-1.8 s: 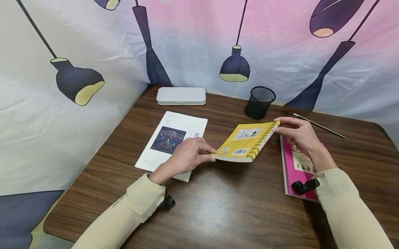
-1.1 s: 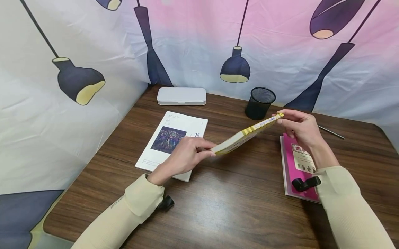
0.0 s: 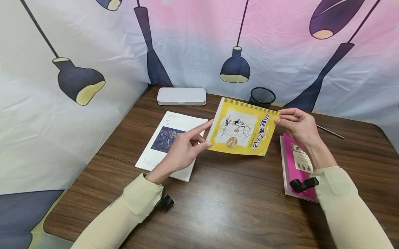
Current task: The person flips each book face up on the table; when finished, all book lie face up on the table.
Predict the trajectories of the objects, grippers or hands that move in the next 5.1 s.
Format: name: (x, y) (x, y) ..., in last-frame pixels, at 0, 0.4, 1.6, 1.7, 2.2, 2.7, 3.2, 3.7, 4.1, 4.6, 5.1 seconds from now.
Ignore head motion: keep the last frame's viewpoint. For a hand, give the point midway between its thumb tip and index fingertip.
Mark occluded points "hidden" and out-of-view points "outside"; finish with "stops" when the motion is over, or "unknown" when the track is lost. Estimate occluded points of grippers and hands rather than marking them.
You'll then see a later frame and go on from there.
yellow book with cartoon cover: (242, 127) (241, 124) (233, 132) (232, 133) (229, 140) (229, 143) (228, 146) stops
left hand: (207, 132) (204, 129) (197, 135) (197, 136) (195, 146) (195, 152) (195, 155) (194, 155) (194, 155) (189, 145) (186, 137)
right hand: (273, 116) (271, 115) (260, 124) (259, 125) (254, 132) (252, 137) (251, 140) (250, 141) (249, 142) (249, 140) (259, 140)

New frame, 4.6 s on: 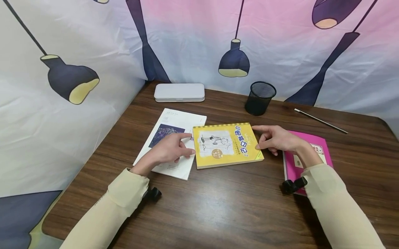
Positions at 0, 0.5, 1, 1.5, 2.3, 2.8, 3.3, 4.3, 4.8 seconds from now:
yellow book with cartoon cover: (228, 145) (228, 145) (228, 145) (228, 145) (227, 146) (224, 149) (224, 153) (225, 157) (226, 158)
left hand: (188, 143) (185, 135) (187, 130) (189, 130) (189, 132) (186, 139) (185, 148) (191, 154) (193, 156)
right hand: (249, 137) (259, 137) (260, 150) (257, 156) (256, 156) (256, 154) (256, 152) stops

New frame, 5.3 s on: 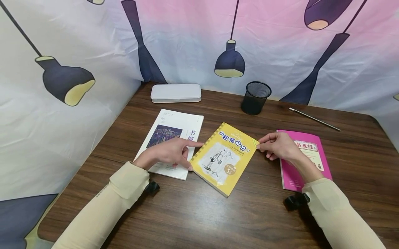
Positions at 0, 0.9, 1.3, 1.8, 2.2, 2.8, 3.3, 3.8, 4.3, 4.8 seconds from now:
yellow book with cartoon cover: (224, 158) (224, 158) (224, 158) (225, 157) (226, 156) (227, 155) (229, 153) stops
left hand: (193, 157) (193, 159) (193, 160) (196, 161) (198, 162) (200, 161) (203, 159) stops
right hand: (253, 146) (252, 142) (250, 143) (248, 144) (247, 144) (247, 143) (247, 140) stops

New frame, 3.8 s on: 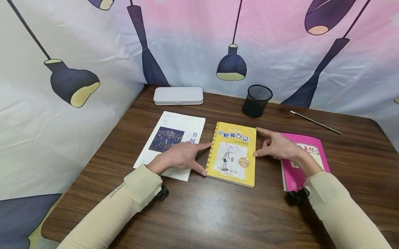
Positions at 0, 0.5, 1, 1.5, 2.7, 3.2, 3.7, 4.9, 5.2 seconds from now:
left hand: (205, 159) (205, 160) (205, 160) (207, 159) (207, 158) (207, 158) (207, 158) (224, 154) (242, 160)
right hand: (250, 141) (250, 142) (250, 141) (251, 140) (251, 139) (251, 138) (251, 138) (273, 127) (287, 128)

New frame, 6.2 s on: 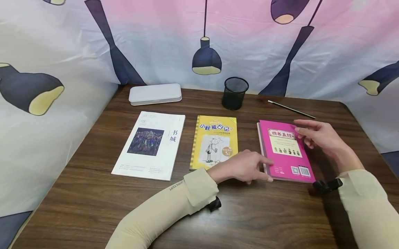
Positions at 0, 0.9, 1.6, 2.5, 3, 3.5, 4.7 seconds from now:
left hand: (268, 173) (265, 170) (264, 169) (261, 170) (260, 171) (257, 173) (258, 168)
right hand: (291, 126) (291, 129) (292, 129) (296, 127) (299, 126) (300, 128) (305, 128)

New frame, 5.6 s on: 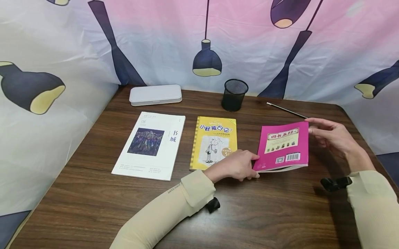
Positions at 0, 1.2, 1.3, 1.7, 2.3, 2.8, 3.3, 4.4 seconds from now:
pink book: (282, 146) (282, 139) (282, 138) (279, 135) (278, 131) (277, 129) (273, 125) (273, 129)
left hand: (256, 166) (250, 161) (250, 161) (248, 157) (245, 141) (241, 134) (238, 131) (238, 134)
right hand: (304, 125) (304, 117) (304, 117) (307, 115) (306, 115) (307, 113) (301, 111) (298, 117)

